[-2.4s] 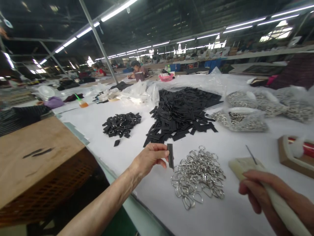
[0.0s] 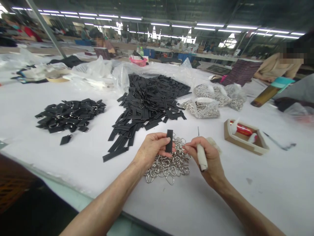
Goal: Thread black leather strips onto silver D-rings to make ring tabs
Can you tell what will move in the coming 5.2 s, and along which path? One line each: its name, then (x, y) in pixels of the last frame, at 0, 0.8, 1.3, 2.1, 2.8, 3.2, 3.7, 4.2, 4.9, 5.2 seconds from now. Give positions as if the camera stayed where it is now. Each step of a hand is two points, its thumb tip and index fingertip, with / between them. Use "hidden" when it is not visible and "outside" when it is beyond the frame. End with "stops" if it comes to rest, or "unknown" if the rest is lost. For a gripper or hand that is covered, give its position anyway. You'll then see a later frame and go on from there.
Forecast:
white-handled awl: (202, 154) (194, 156) (198, 156) (196, 156) (194, 159) (189, 164) (185, 165) (198, 158) stops
black leather strip: (169, 142) (178, 155) (178, 154) (180, 155) (177, 154) (175, 148) (173, 149) (179, 145) (183, 145) (183, 145)
silver D-ring: (182, 147) (183, 144) (182, 142) (183, 141) (179, 149) (175, 144) (174, 146) (180, 150) (183, 153) (183, 155)
left hand: (172, 140)/(173, 141) (181, 156)/(184, 148) (182, 153)/(181, 140) (185, 156)/(182, 142) (182, 156)/(184, 146) (178, 150)/(179, 144) (176, 143)/(175, 145) (182, 145)/(182, 147) (187, 151)/(186, 153) (188, 151)/(187, 152)
right hand: (187, 147)/(189, 149) (189, 151)/(183, 153) (190, 152)/(185, 154) (188, 149)/(187, 148) (190, 156)/(182, 156) (185, 158)/(178, 162) (182, 159)/(176, 165) (187, 150)/(188, 151) (188, 150)/(191, 150) (188, 151)/(189, 148)

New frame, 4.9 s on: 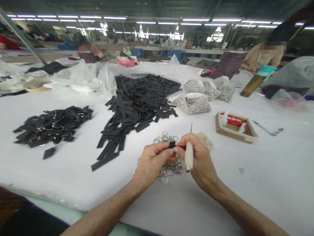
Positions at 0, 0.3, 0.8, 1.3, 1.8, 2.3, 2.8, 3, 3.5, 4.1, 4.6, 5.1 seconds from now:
white-handled awl: (189, 153) (188, 155) (188, 155) (189, 155) (189, 155) (189, 155) (188, 156) (189, 155) (188, 156) (240, 137) (241, 136) (228, 138)
black leather strip: (172, 145) (172, 145) (172, 148) (172, 148) (172, 148) (172, 149) (171, 148) (172, 148) (170, 148) (167, 149) (171, 149) (173, 152)
silver D-ring: (173, 153) (172, 155) (171, 157) (170, 159) (171, 160) (171, 160) (170, 159) (171, 159) (169, 158) (166, 157) (171, 157) (173, 160)
left hand: (176, 150)/(176, 153) (177, 150)/(177, 151) (175, 152)/(178, 146) (176, 153)/(180, 153) (177, 153)/(178, 156) (177, 153)/(177, 156) (176, 152)/(176, 154) (177, 153)/(175, 155) (175, 151)/(174, 153) (171, 148)/(172, 151) (175, 148)/(175, 150) (176, 151)/(178, 153)
right hand: (178, 149)/(180, 148) (177, 150)/(178, 147) (178, 152)/(180, 150) (178, 152)/(179, 150) (178, 151)/(179, 151) (178, 152)/(180, 151) (177, 151)/(179, 150) (178, 151)/(179, 150) (177, 150)/(180, 150) (211, 129)/(211, 135) (216, 132)/(219, 141) (210, 137)/(213, 144)

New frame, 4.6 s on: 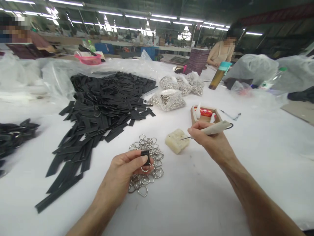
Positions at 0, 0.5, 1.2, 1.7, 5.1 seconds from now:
white-handled awl: (210, 130) (200, 134) (197, 142) (194, 145) (167, 197)
black leather strip: (146, 158) (148, 161) (151, 163) (156, 167) hidden
silver D-ring: (146, 168) (148, 171) (150, 173) (154, 178) hidden
black leather strip: (59, 193) (59, 193) (59, 193) (59, 193) (64, 197)
left hand: (149, 156)/(150, 158) (152, 159)/(154, 161) (154, 163)/(158, 163) (157, 170)/(163, 171) (57, 207)/(66, 204)
right hand: (189, 130)/(193, 138) (184, 136)/(188, 142) (178, 141)/(184, 150) (171, 148)/(179, 157) (158, 189)/(150, 188)

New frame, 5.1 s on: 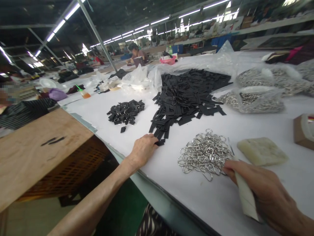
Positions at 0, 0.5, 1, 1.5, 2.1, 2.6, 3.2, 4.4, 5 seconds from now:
white-handled awl: (242, 187) (241, 187) (240, 189) (239, 192) (220, 185) (216, 186) (217, 185) (256, 160) (256, 157)
black leather strip: (158, 143) (166, 149) (138, 172) (161, 157) (194, 135) (194, 139) (197, 141) (208, 151) (215, 154)
left hand: (156, 146)/(158, 147) (164, 147)/(168, 150) (126, 178)/(137, 175) unknown

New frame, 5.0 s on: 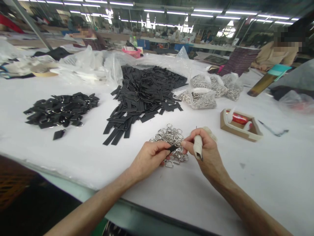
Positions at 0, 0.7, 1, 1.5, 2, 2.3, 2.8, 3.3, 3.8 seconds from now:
white-handled awl: (198, 146) (197, 151) (182, 169) (183, 161) (185, 164) (188, 165) (194, 157) stops
black leather strip: (171, 149) (169, 148) (164, 143) (172, 137) (172, 141) (171, 140) (178, 140) (179, 142) (179, 143)
silver D-ring: (179, 146) (169, 145) (164, 143) (172, 136) (172, 140) (171, 142) (178, 145) (179, 148) (178, 149)
left hand: (170, 153)/(174, 154) (171, 149)/(171, 142) (165, 145)/(167, 138) (173, 140)/(173, 134) (172, 139)/(174, 138) (177, 141)/(174, 143) (184, 146)/(184, 147) (182, 148)/(187, 148) (181, 147)/(185, 150)
right hand: (182, 142)/(191, 142) (184, 144)/(189, 144) (177, 156)/(175, 161) (182, 150)/(175, 156) (182, 152)/(177, 161) (182, 152)/(181, 159) (187, 144)/(187, 144) stops

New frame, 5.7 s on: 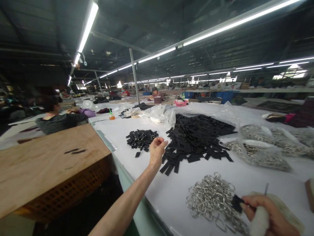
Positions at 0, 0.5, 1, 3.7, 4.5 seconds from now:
white-handled awl: hidden (262, 223) (263, 221) (271, 226) (263, 214)
black leather strip: hidden (239, 204) (240, 202) (245, 203) (242, 193)
left hand: (168, 141)/(164, 141) (176, 142)/(171, 142) (180, 142)/(176, 143) (193, 152)/(190, 151) (246, 200)/(251, 204)

